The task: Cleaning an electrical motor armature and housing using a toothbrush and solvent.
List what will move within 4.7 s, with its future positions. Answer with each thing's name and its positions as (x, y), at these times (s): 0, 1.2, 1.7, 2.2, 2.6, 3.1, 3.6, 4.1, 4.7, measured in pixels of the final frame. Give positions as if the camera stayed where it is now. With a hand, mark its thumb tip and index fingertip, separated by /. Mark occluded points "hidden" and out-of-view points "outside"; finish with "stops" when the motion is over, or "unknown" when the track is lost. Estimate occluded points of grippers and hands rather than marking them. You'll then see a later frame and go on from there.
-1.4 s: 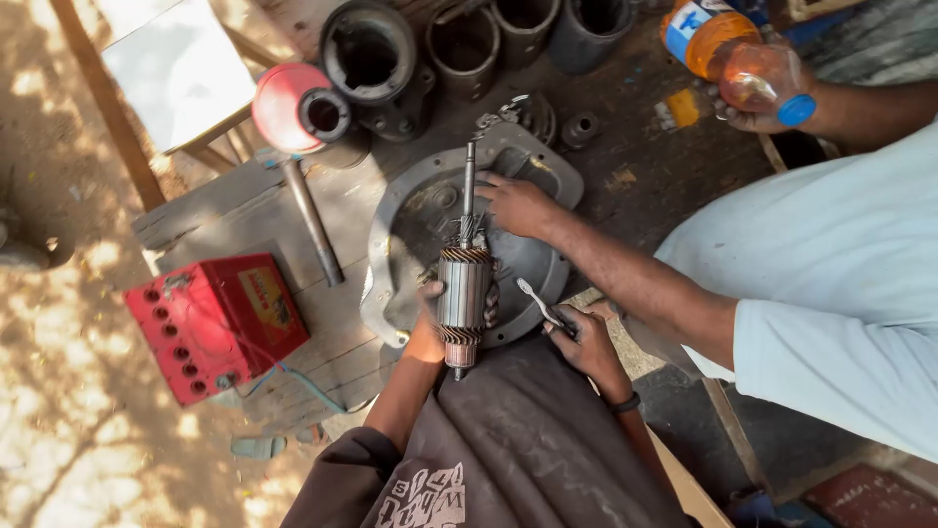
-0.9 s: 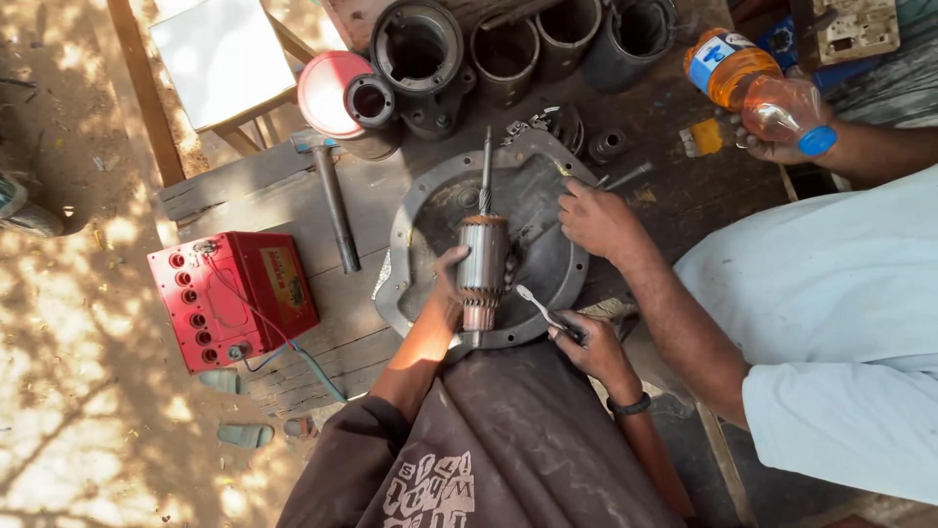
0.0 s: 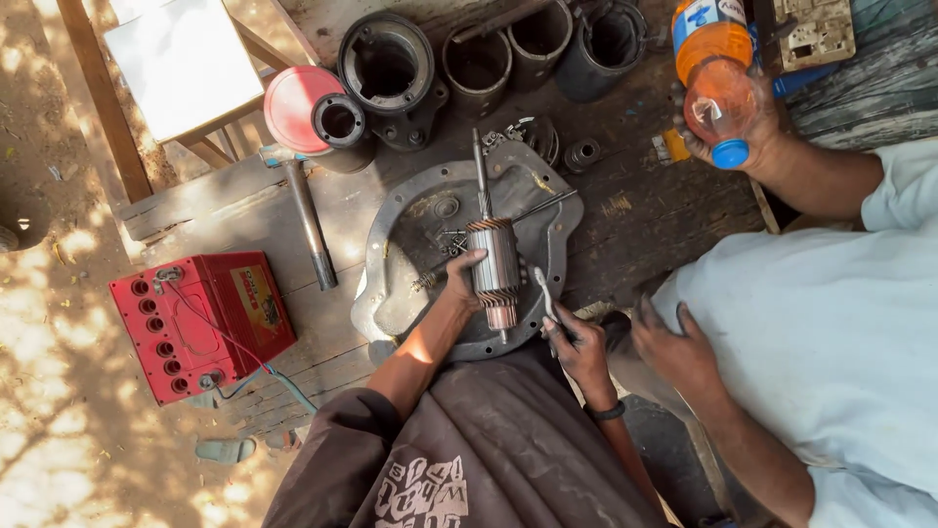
motor armature with copper windings: (494, 260) (495, 285) (462, 271) (464, 303) (452, 289) (463, 306) (439, 294) (435, 295) (435, 301)
white and black toothbrush: (550, 304) hidden (543, 281) (551, 283) (523, 285) (529, 278) (525, 316) (537, 296) (522, 298)
left hand: (481, 253)/(513, 241) (480, 309)/(514, 262) (470, 290)/(463, 256) (479, 325)/(465, 275) (470, 309)/(438, 260) (489, 339)/(453, 287) (462, 310)/(407, 286) stops
right hand: (546, 319)/(551, 297) (456, 166)/(470, 159) (435, 271)/(447, 256) (448, 313)/(466, 318) (502, 324)/(512, 316) (532, 293)/(532, 270) (537, 334)/(527, 308) (549, 315)/(542, 290) (535, 314)/(528, 289)

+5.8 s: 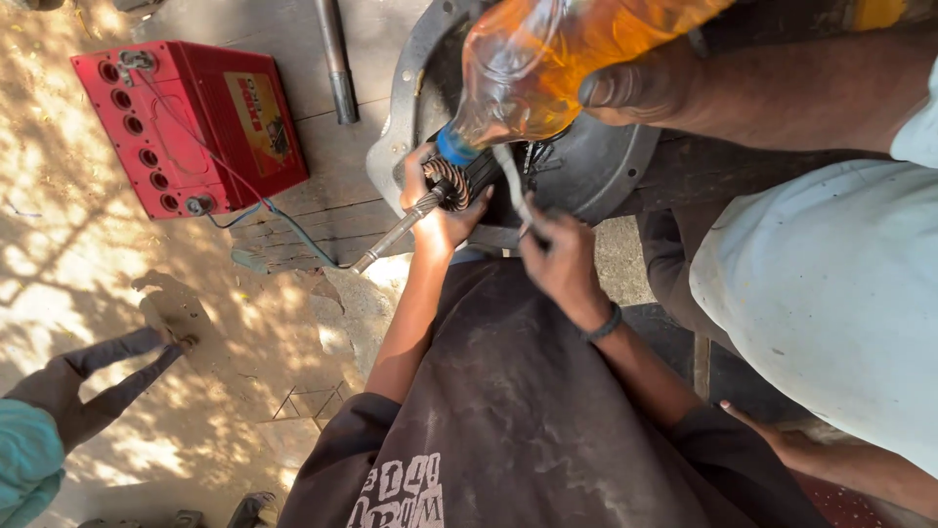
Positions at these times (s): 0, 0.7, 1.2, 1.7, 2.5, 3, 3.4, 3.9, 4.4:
motor armature with copper windings: (460, 176) (462, 170) (473, 177) (477, 179) (483, 176) (485, 176) (490, 178) (488, 175) (484, 168)
white and black toothbrush: (519, 198) (516, 190) (523, 194) (532, 189) (537, 181) (532, 192) (548, 178) (549, 180) (533, 198)
left hand: (493, 188)/(433, 146) (488, 196)/(437, 147) (493, 203)/(455, 150) (487, 208)/(460, 155) (490, 209)/(466, 154) (489, 207)/(471, 156) (491, 209)/(475, 158) (491, 197)/(472, 153) (489, 198)/(467, 143)
right hand: (527, 224)/(528, 193) (535, 218)/(532, 188) (543, 218)/(544, 205) (546, 215)/(545, 179) (545, 225)/(538, 188) (544, 226)/(529, 194) (563, 203)/(560, 183) (559, 205)/(558, 177) (553, 228)/(544, 195)

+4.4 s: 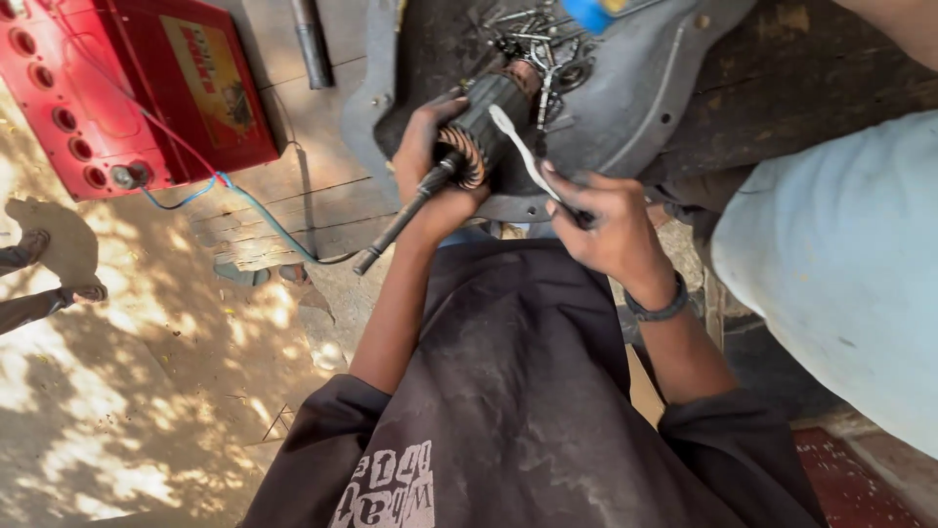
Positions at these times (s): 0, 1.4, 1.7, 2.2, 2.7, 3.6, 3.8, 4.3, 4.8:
motor armature with copper windings: (478, 132) (479, 138) (484, 147) (483, 156) (486, 156) (484, 151) (485, 152) (476, 145) (471, 137)
white and black toothbrush: (533, 166) (541, 157) (531, 187) (556, 160) (534, 183) (541, 134) (537, 157) (527, 163) (515, 183)
left hand: (484, 167)/(457, 103) (490, 165)/(456, 113) (498, 176)/(461, 120) (507, 201)/(466, 110) (495, 200)/(434, 121) (498, 195)/(459, 126) (479, 200)/(463, 122) (497, 187)/(451, 125) (452, 179)/(434, 119)
right hand: (556, 199)/(545, 162) (554, 191)/(554, 167) (548, 199)/(541, 158) (569, 175)/(570, 154) (562, 205)/(554, 192) (568, 184)/(571, 180) (563, 206)/(540, 172) (548, 203)/(523, 167) (547, 214)/(530, 182)

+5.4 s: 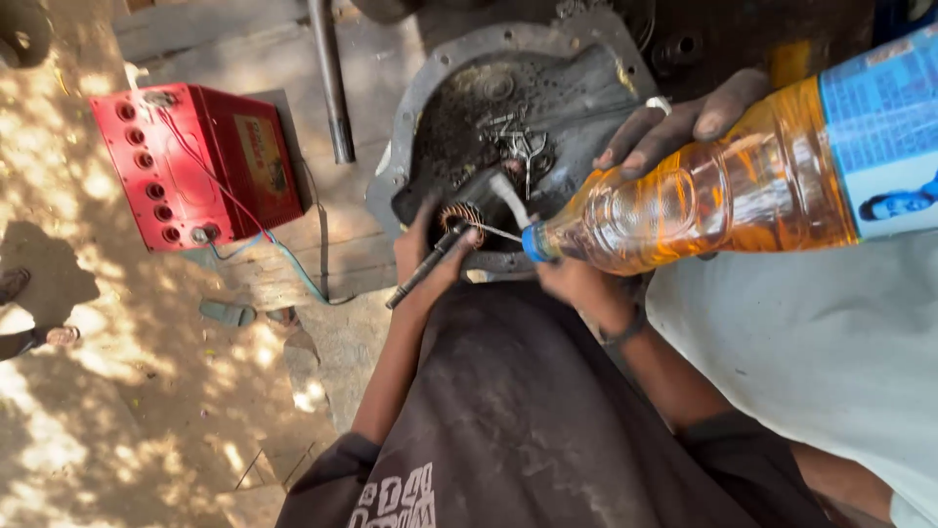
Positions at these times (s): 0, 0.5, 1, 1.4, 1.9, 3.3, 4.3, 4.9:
motor armature with copper windings: (473, 207) (484, 209) (482, 205) (485, 207) (485, 204) (476, 203) (476, 187) (479, 182)
white and black toothbrush: (520, 214) (535, 207) (535, 204) (509, 250) (517, 226) (494, 264) (506, 215) (506, 225)
left hand: (479, 232)/(441, 192) (480, 253)/(467, 201) (473, 252)/(453, 197) (477, 258)/(475, 205) (481, 248)/(457, 188) (479, 240)/(468, 177) (454, 194)/(448, 176) (443, 185)/(450, 203)
right hand: (534, 254)/(537, 249) (546, 252)/(539, 226) (542, 266)/(542, 243) (530, 277)/(523, 257) (530, 271)/(519, 242) (508, 288)/(497, 262) (511, 257)/(514, 222) (515, 268)/(515, 229)

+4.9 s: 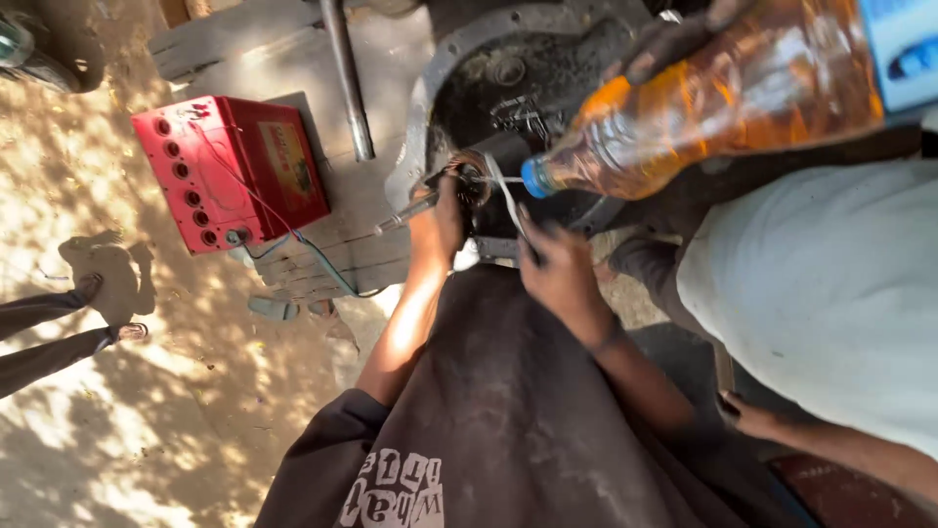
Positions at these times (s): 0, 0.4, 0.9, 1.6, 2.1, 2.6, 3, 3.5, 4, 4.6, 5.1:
white and black toothbrush: (511, 205) (497, 180) (508, 208) (506, 198) (489, 234) (499, 207) (495, 218) (485, 216) (477, 170) (477, 170) (532, 193)
left hand: (448, 173)/(457, 192) (443, 179)/(446, 187) (449, 161)/(454, 197) (450, 174)/(456, 194) (448, 167)/(457, 194) (443, 163)/(433, 173) (433, 164)/(460, 176) (431, 169)/(465, 174) (446, 174)/(443, 173) (442, 148)/(461, 143) (439, 122)/(457, 131)
right hand: (525, 248)/(521, 209) (506, 217)/(509, 208) (520, 247)/(512, 207) (515, 236)/(511, 196) (506, 263)/(495, 225) (511, 240)/(509, 198) (510, 252)/(500, 218) (496, 249)/(496, 202) (488, 215)/(486, 178) (479, 226)/(485, 181) (532, 234)/(541, 195)

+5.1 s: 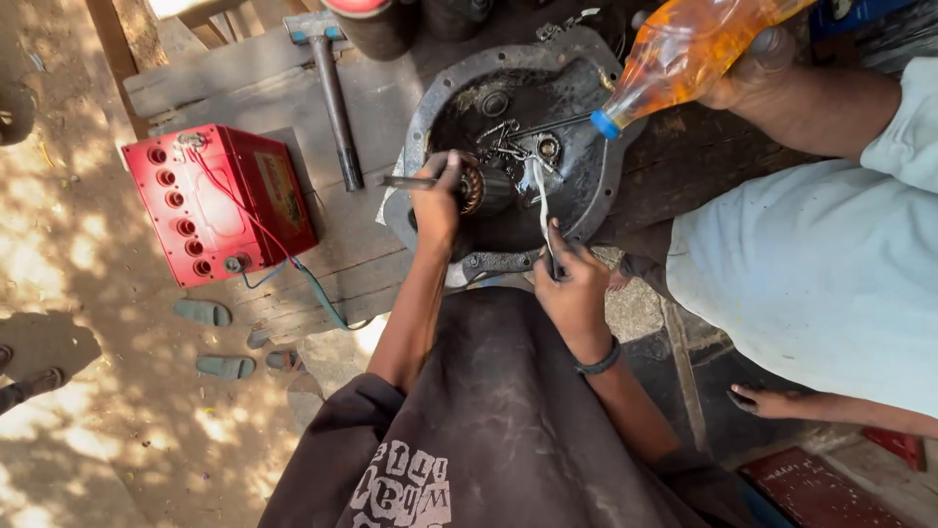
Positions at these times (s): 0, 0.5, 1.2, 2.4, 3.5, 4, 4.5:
motor armature with copper windings: (481, 189) (518, 161) (512, 168) (517, 173) (503, 191) (507, 188) (505, 219)
white and black toothbrush: (544, 216) (558, 215) (545, 211) (535, 216) (550, 218) (544, 197) (528, 214)
left hand: (454, 154)/(468, 162) (536, 190)/(527, 130) (527, 198)/(521, 138) (548, 195)/(509, 145) (507, 222)/(518, 167) (514, 218)/(524, 162) (476, 244)/(524, 219)
right hand: (545, 253)/(553, 217) (559, 242)/(567, 214) (555, 256)/(554, 220) (524, 260)/(530, 256) (598, 252)/(566, 219) (581, 241)/(570, 229) (581, 240)/(531, 207)

